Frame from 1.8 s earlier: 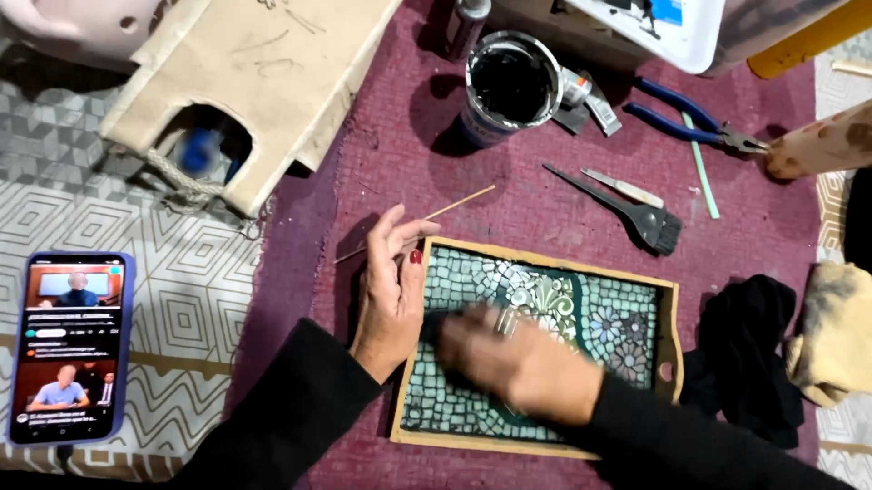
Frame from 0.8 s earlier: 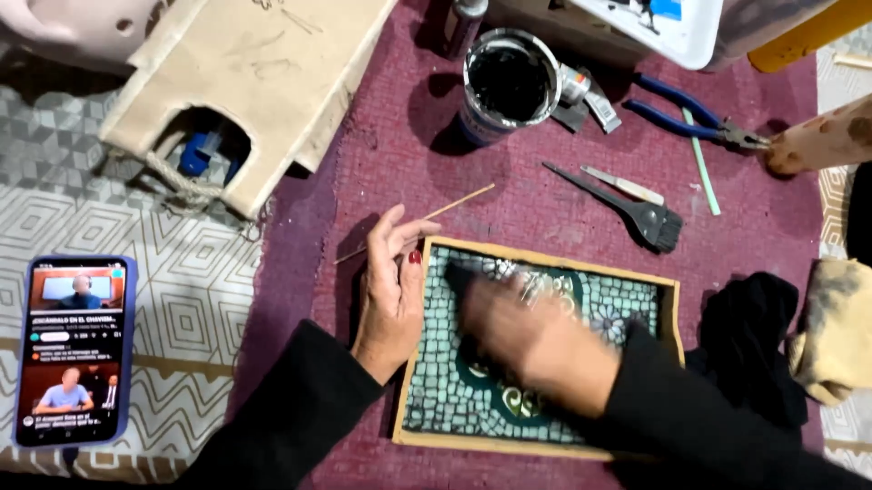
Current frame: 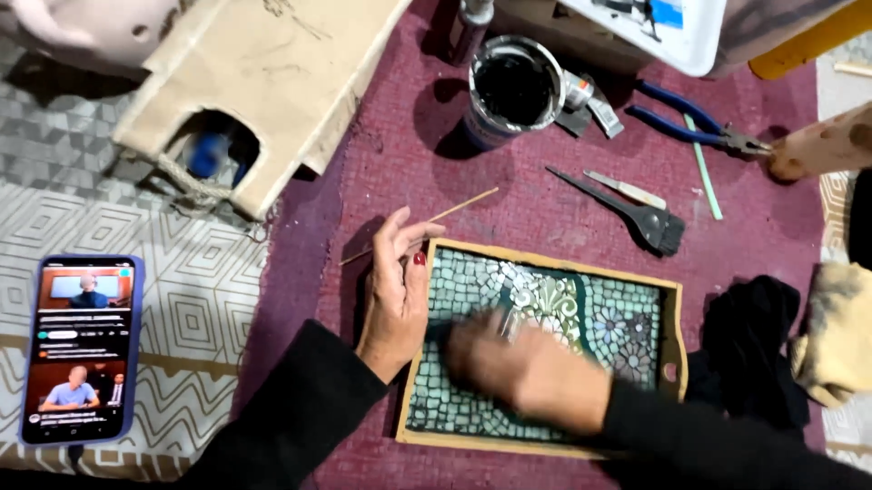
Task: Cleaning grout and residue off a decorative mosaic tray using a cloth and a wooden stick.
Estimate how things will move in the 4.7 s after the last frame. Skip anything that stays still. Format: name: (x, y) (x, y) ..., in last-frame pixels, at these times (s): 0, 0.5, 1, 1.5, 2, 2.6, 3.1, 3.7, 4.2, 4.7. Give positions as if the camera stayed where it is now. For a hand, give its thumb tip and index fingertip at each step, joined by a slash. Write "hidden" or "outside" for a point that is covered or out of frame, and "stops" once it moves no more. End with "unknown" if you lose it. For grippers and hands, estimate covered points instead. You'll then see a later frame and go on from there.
wooden mosaic tray: (544, 350) (544, 350) (544, 350) (544, 350) (544, 350) (544, 350) (544, 350) (551, 357) (549, 357) (556, 367)
small black cloth: (450, 338) (445, 368) (460, 315) (451, 305) (446, 375) (454, 330) (476, 315) (678, 295) (709, 350) (703, 434)
left hand: (422, 262)/(409, 211) (423, 264)/(412, 210) (419, 270)/(411, 217) (417, 267)/(408, 214) (415, 268)/(409, 213) (417, 267)/(411, 208) (414, 268)/(409, 211) (433, 296)/(405, 251) (418, 343)/(408, 330) (482, 237)/(478, 225)
right hand: (476, 374)/(457, 354) (470, 379)/(445, 359) (473, 355)/(454, 338) (464, 350)/(442, 322) (457, 398)/(434, 379) (463, 376)/(449, 330) (493, 357)/(475, 316) (706, 364)/(680, 284) (684, 375)/(708, 324) (718, 437)/(718, 405)

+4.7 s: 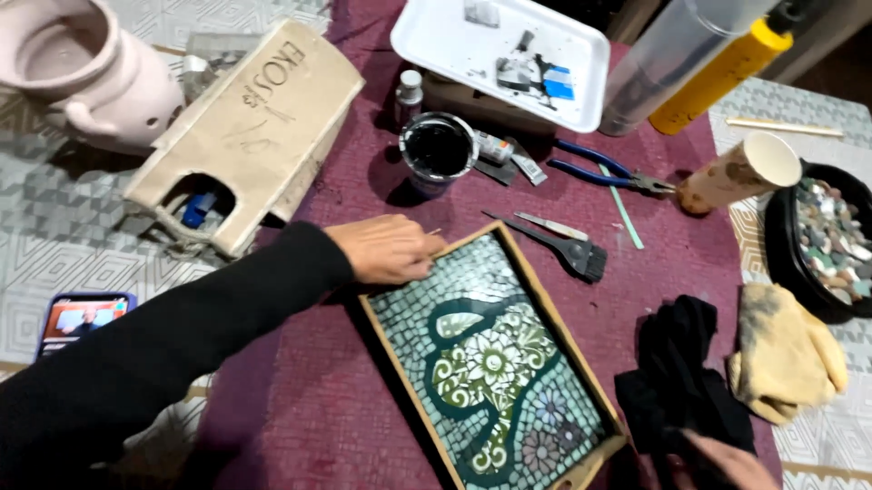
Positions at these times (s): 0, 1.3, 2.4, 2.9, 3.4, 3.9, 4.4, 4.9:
wooden mosaic tray: (488, 365) (492, 334) stops
small black cloth: (673, 460) (413, 293) (415, 281) (431, 330) (435, 338) (442, 351) (439, 359) (424, 327)
left hand: (426, 264)/(424, 256) (393, 242)/(399, 217) (390, 243)/(394, 217) stops
right hand: (688, 462)/(682, 429) (444, 323)/(419, 309) (438, 305)/(443, 304) (461, 341)/(463, 339) (460, 359)/(467, 354) (468, 373)/(464, 364) (453, 380)/(461, 377) (442, 356)/(449, 352)

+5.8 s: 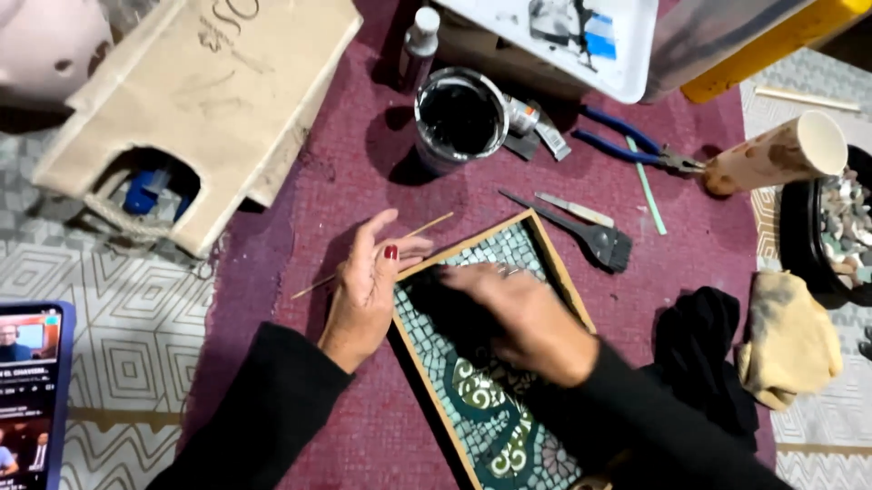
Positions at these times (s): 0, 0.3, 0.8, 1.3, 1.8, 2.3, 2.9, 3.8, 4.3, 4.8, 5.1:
wooden mosaic tray: (512, 355) (512, 355) (512, 355) (512, 355) (512, 355) (512, 355) (512, 355) (495, 364) (503, 376) (482, 369) (485, 376)
small black cloth: (436, 294) (468, 409) (469, 403) (461, 391) (438, 354) (425, 295) (432, 310) (595, 322) (626, 361) (571, 463) (605, 396)
left hand: (393, 249)/(395, 212) (396, 249)/(396, 213) (397, 250)/(396, 213) (399, 253)/(395, 212) (404, 259)/(399, 215) (403, 256)/(399, 215) (394, 251)/(395, 212) (415, 343)/(358, 272) (418, 299)/(402, 210) (524, 254)/(579, 231) (464, 253)/(505, 226)
right hand: (492, 335)/(454, 295) (507, 437)/(466, 415) (501, 450)/(470, 417) (491, 429)/(462, 402) (472, 396)/(443, 367) (463, 332)/(434, 303) (475, 332)/(450, 326) (602, 358)/(607, 303) (609, 388)/(619, 366) (560, 485)/(571, 460) (602, 425)/(598, 372)

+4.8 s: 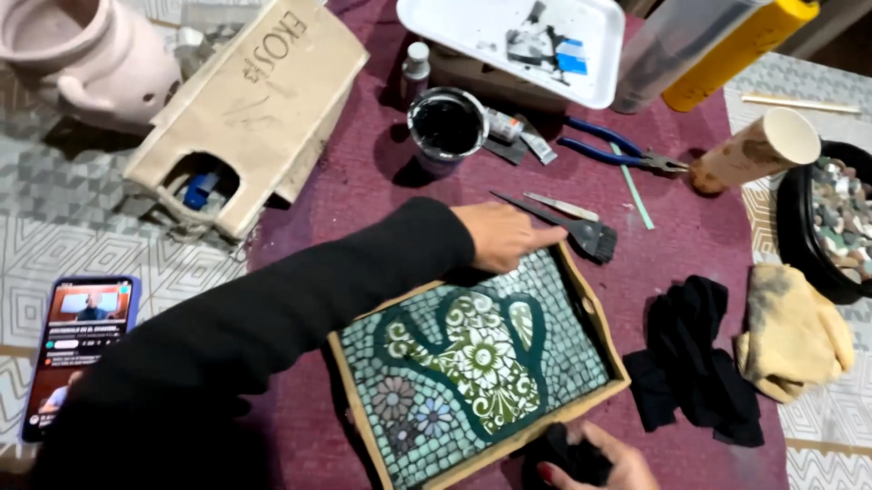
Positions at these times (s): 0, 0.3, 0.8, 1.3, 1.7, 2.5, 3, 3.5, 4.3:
small black cloth: (565, 456) (578, 372) (394, 337) (384, 329) (430, 322) (433, 300) (422, 319) (363, 366) (361, 351)
left hand: (508, 252)/(557, 232) (451, 248)/(487, 226) (397, 279)/(427, 254) (401, 264)/(432, 249) (400, 263)/(431, 247) (393, 263)/(423, 245) (392, 261)/(423, 245) (389, 264)/(421, 244) (387, 267)/(419, 251)
right hand: (555, 477)/(566, 453) (577, 400)/(570, 350) (395, 364)/(382, 352) (380, 360)/(367, 342) (439, 331)/(428, 316) (439, 323)/(428, 310) (425, 344)/(416, 322) (363, 383)/(350, 362) (354, 370)/(344, 338)

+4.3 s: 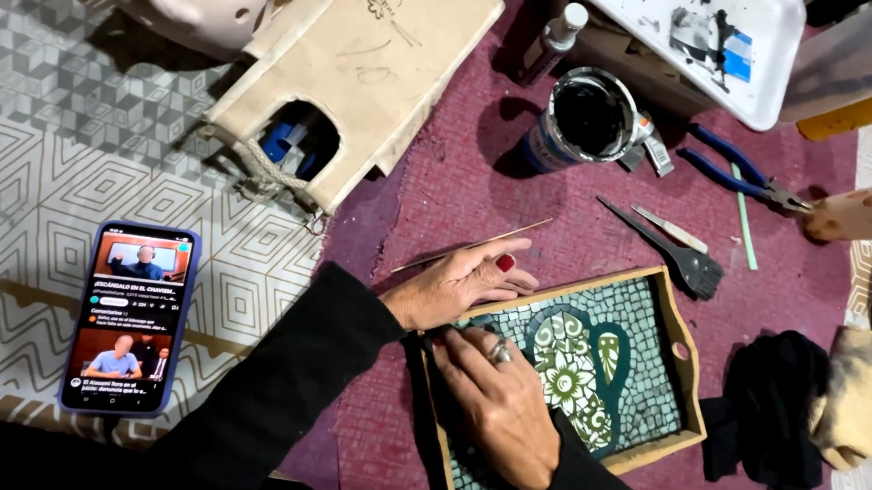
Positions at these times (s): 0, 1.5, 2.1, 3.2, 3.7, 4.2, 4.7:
small black cloth: (458, 357) (463, 349) (471, 345) (482, 386) (448, 345) (452, 348) (458, 345)
left hand: (505, 266)/(528, 243) (429, 333)/(488, 288) (477, 302)/(449, 322) (422, 126)/(438, 131) (467, 277)/(460, 273) (453, 293)/(458, 292) (431, 278)/(450, 284)
right hand: (447, 376)/(439, 338) (489, 371)/(466, 325) (515, 378)/(490, 311) (503, 412)/(494, 380) (460, 368)/(449, 323) (457, 376)/(442, 348) (445, 379)/(431, 349)

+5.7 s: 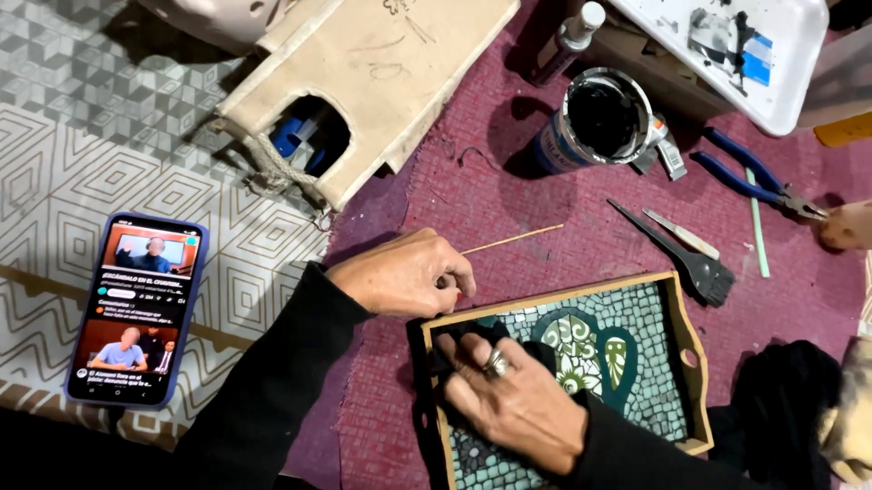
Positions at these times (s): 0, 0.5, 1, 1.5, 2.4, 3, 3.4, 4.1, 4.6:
small black cloth: (477, 348) (495, 355) (533, 391) (564, 405) stops
metal tweezers: (684, 235) (684, 235) (684, 235) (685, 220) (513, 323) (508, 322) (498, 332) (468, 354) (469, 352)
left hand: (444, 298)/(460, 300) (441, 296)/(461, 300) (446, 295)/(463, 299) (446, 208)/(468, 197) (458, 211)/(472, 190) stops
right hand: (457, 397)/(465, 382) (486, 396)/(484, 377) (524, 427)/(511, 369) (699, 246)/(697, 230) (533, 355)/(519, 321) (524, 344)/(507, 319) (510, 352)/(491, 323) (501, 395)/(481, 352) (495, 393)/(475, 349)

